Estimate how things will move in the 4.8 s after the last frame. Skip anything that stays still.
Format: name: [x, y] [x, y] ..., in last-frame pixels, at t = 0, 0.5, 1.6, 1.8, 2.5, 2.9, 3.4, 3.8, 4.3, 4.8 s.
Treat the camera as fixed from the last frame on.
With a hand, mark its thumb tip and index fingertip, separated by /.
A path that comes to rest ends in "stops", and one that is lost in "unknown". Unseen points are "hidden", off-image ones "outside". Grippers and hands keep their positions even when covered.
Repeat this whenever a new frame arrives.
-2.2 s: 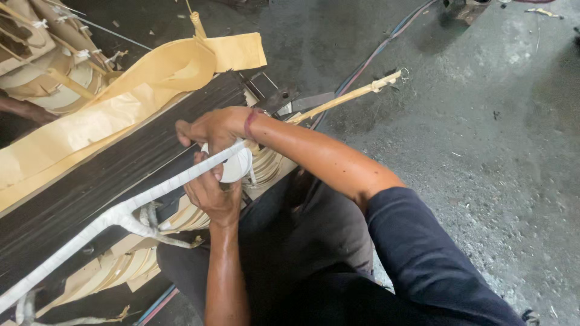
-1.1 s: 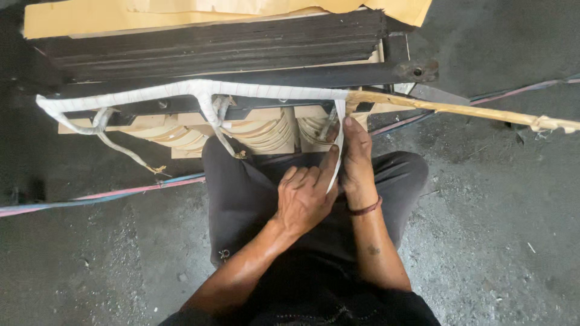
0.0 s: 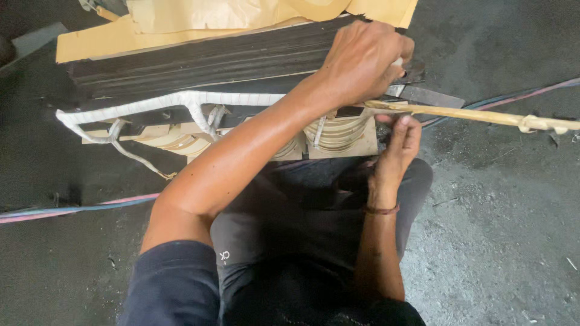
white cloth tape roll: [395, 62] [375, 108] [321, 103] [320, 80] [385, 113] [356, 131] [328, 112] [317, 81] [410, 110] [403, 116]
left hand: [399, 68]/[401, 55] [422, 56]/[404, 46] [320, 103]/[302, 91] [326, 76]/[299, 67] [326, 107]/[319, 96] [347, 122]/[328, 113] [322, 106]/[299, 97] [320, 78]/[292, 72] [347, 122]/[354, 123] [352, 103]/[362, 114]
right hand: [404, 122]/[397, 118] [362, 115]/[386, 92] [331, 128]/[350, 109] [370, 109]/[369, 106] [366, 114]/[389, 100] [348, 133]/[359, 125] [349, 120]/[356, 108] [343, 84]/[346, 61] [393, 115]/[417, 85] [376, 119]/[404, 99]

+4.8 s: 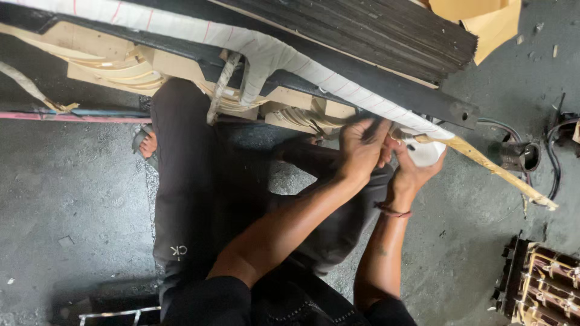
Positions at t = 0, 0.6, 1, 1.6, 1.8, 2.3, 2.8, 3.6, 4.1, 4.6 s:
white cloth tape roll: [420, 150] [375, 146] [375, 123] [416, 95] [436, 135] [390, 152] [366, 131] [420, 100] [402, 149] [356, 142]
left hand: [389, 120]/[391, 135] [379, 142]/[371, 128] [385, 128]/[365, 105] [397, 122]/[398, 99] [386, 143]/[385, 129] [396, 137]/[400, 138] [368, 139]/[357, 117] [377, 115]/[367, 86] [405, 136]/[402, 123] [367, 141]/[357, 117]
right hand: [395, 143]/[424, 133] [361, 152]/[374, 142] [372, 143]/[382, 131] [417, 113]/[453, 90] [418, 134]/[450, 127] [391, 157]/[393, 144] [375, 148]/[355, 143] [409, 118]/[438, 100] [390, 151]/[405, 148] [378, 158]/[378, 150]

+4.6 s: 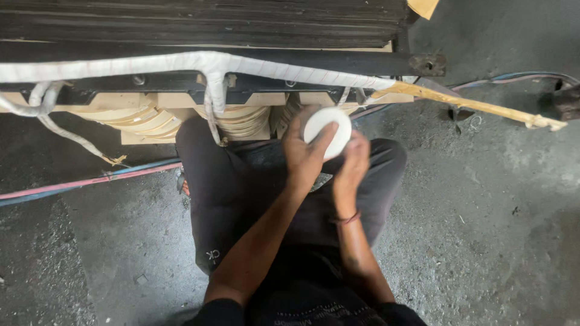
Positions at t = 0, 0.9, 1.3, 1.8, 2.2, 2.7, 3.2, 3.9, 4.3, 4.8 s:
white cloth tape roll: [327, 132] [337, 77] [402, 120] [338, 140] [322, 105] [363, 67] [403, 122] [331, 93] [340, 84] [355, 63]
left hand: [337, 128]/[322, 109] [334, 78]/[319, 60] [383, 118]/[386, 104] [346, 134]/[336, 117] [335, 110]/[308, 85] [350, 67]/[351, 42] [398, 106]/[400, 101] [339, 85]/[323, 72] [343, 90]/[321, 57] [348, 74]/[341, 43]
right hand: [360, 143]/[359, 135] [347, 83]/[355, 52] [391, 129]/[420, 113] [350, 150]/[361, 130] [341, 119]/[332, 105] [365, 74]/[379, 55] [405, 128]/[407, 113] [386, 113]/[376, 113] [383, 74]/[370, 64] [372, 72]/[383, 56]

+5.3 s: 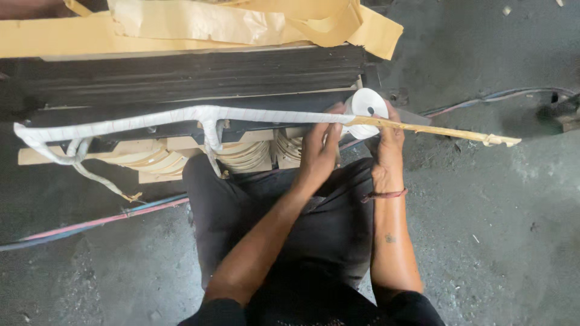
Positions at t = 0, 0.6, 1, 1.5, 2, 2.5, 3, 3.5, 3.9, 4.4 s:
white cloth tape roll: [367, 113] [380, 147] [331, 147] [319, 120] [341, 113] [365, 120] [373, 141] [372, 150] [395, 114] [322, 117]
left hand: [340, 128]/[340, 108] [373, 157]/[350, 124] [325, 141]/[319, 123] [311, 142]/[298, 116] [363, 98]/[356, 85] [407, 121]/[393, 95] [358, 141]/[357, 136] [366, 118]/[379, 128] [327, 140]/[332, 142] [337, 135]/[312, 96]
right hand: [375, 117]/[379, 101] [393, 152]/[382, 145] [340, 157]/[339, 144] [321, 128]/[318, 122] [320, 140]/[317, 129] [377, 129]/[387, 114] [379, 145]/[377, 133] [355, 170]/[382, 142] [378, 112]/[403, 99] [315, 116]/[312, 86]

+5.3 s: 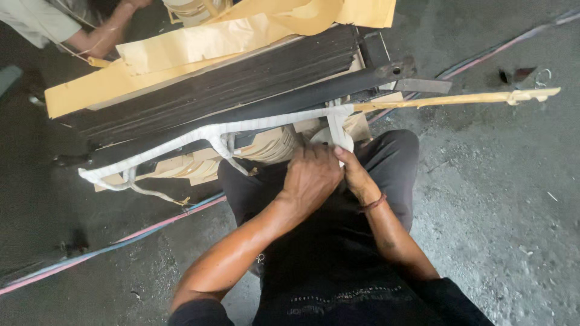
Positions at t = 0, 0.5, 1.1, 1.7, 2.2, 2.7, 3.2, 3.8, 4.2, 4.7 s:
white cloth tape roll: [333, 145] [352, 143] [368, 96] [375, 104] [362, 147] [348, 159] [324, 81] [306, 106] [306, 134] [333, 147]
left hand: [332, 163]/[324, 159] [352, 146]/[348, 120] [396, 90]/[382, 72] [395, 70]/[381, 65] [368, 138]/[365, 129] [345, 115]/[361, 128] [298, 131]/[290, 116] [310, 123]/[281, 95] [304, 133]/[295, 115] [335, 175]/[321, 141]
right hand: [340, 148]/[327, 140] [362, 144]/[338, 131] [385, 108]/[380, 95] [372, 108]/[374, 101] [368, 153]/[355, 151] [331, 174]/[361, 159] [313, 95]/[330, 62] [264, 90]/[282, 88] [301, 76]/[329, 73] [357, 128]/[332, 125]

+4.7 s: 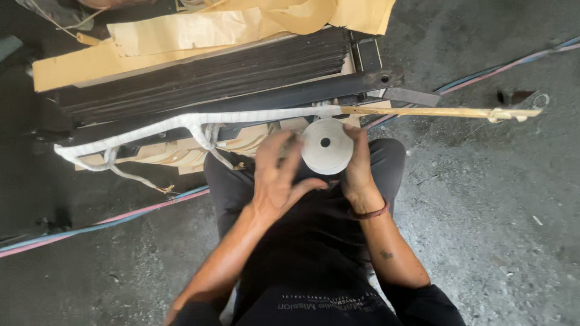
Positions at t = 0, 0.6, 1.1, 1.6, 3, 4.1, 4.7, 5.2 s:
white cloth tape roll: [326, 146] [374, 96] [362, 143] [338, 139] [364, 142] [376, 145] [348, 138] [404, 97]
left hand: [323, 172]/[307, 137] [386, 96]/[383, 74] [358, 132]/[356, 128] [354, 150]/[338, 121] [372, 126]/[371, 120] [378, 152]/[364, 120] [355, 148]/[345, 125] [406, 112]/[398, 91]
right hand: [350, 127]/[326, 123] [382, 126]/[377, 121] [371, 148]/[360, 140] [356, 163]/[332, 150] [379, 147]/[358, 139] [381, 148]/[372, 137] [367, 151]/[348, 145] [401, 106]/[405, 89]

